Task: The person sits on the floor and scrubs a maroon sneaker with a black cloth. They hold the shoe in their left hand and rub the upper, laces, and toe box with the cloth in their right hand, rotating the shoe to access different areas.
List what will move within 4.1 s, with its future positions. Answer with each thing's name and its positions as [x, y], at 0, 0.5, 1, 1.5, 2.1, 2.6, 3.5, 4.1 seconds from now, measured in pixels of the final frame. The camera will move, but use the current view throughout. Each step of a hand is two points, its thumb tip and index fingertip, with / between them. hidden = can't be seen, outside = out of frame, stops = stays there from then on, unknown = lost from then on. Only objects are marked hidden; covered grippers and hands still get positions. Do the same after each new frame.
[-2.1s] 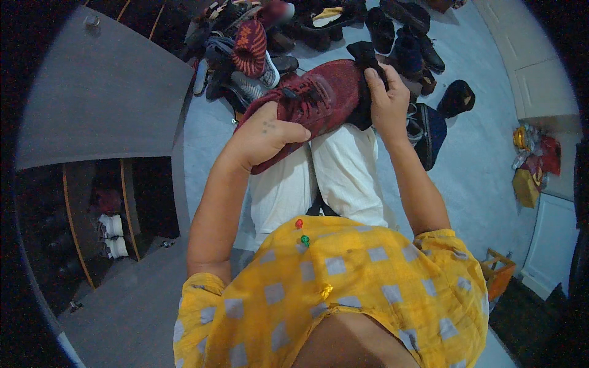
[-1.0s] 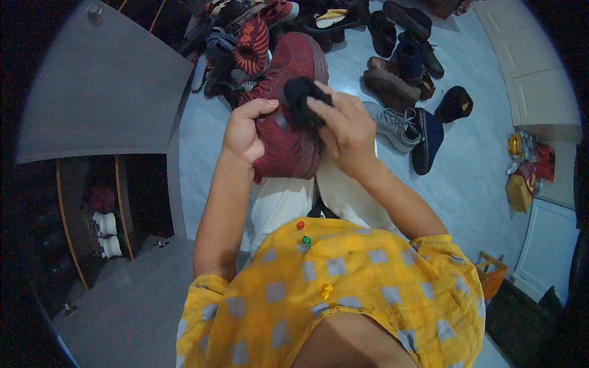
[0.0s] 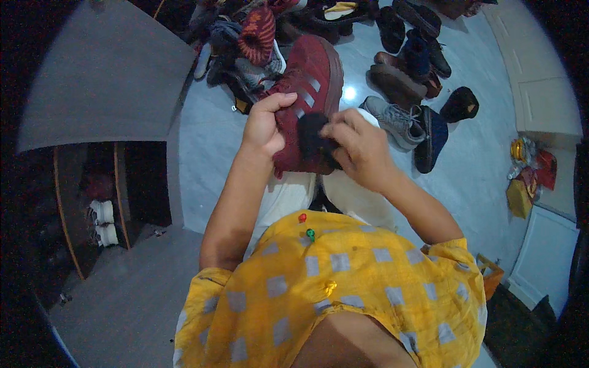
maroon sneaker: [306, 103] [307, 108] [304, 104] [326, 113] [326, 132] [323, 144] [327, 156] [320, 137]
black cloth: [316, 135] [327, 51] [326, 135] [380, 76] [406, 101] [325, 112] [256, 142] [330, 102]
left hand: [291, 96]/[302, 89] [294, 100]/[306, 91] [290, 102]/[300, 93] [323, 145]/[329, 110] [333, 178]/[333, 161] [335, 184]/[338, 172] [345, 185]/[347, 165] [341, 173]/[342, 158]
right hand: [336, 150]/[325, 131] [334, 65]/[333, 49] [338, 141]/[330, 122] [387, 69]/[392, 57] [406, 96]/[410, 82] [330, 109]/[323, 95] [274, 141]/[269, 126] [345, 103]/[339, 88]

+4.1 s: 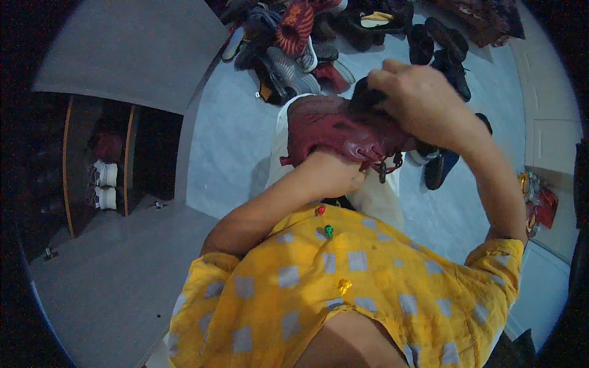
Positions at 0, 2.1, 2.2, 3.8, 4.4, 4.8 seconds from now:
maroon sneaker: [348, 132] [358, 83] [357, 80] [318, 49] [296, 39] [294, 52]
black cloth: [367, 98] hidden hidden hidden hidden [403, 98]
left hand: [362, 169]/[365, 156] [352, 99]/[365, 74] [352, 96]/[365, 73] [302, 37]/[307, 26] [301, 83]/[294, 74] [304, 102]/[304, 85]

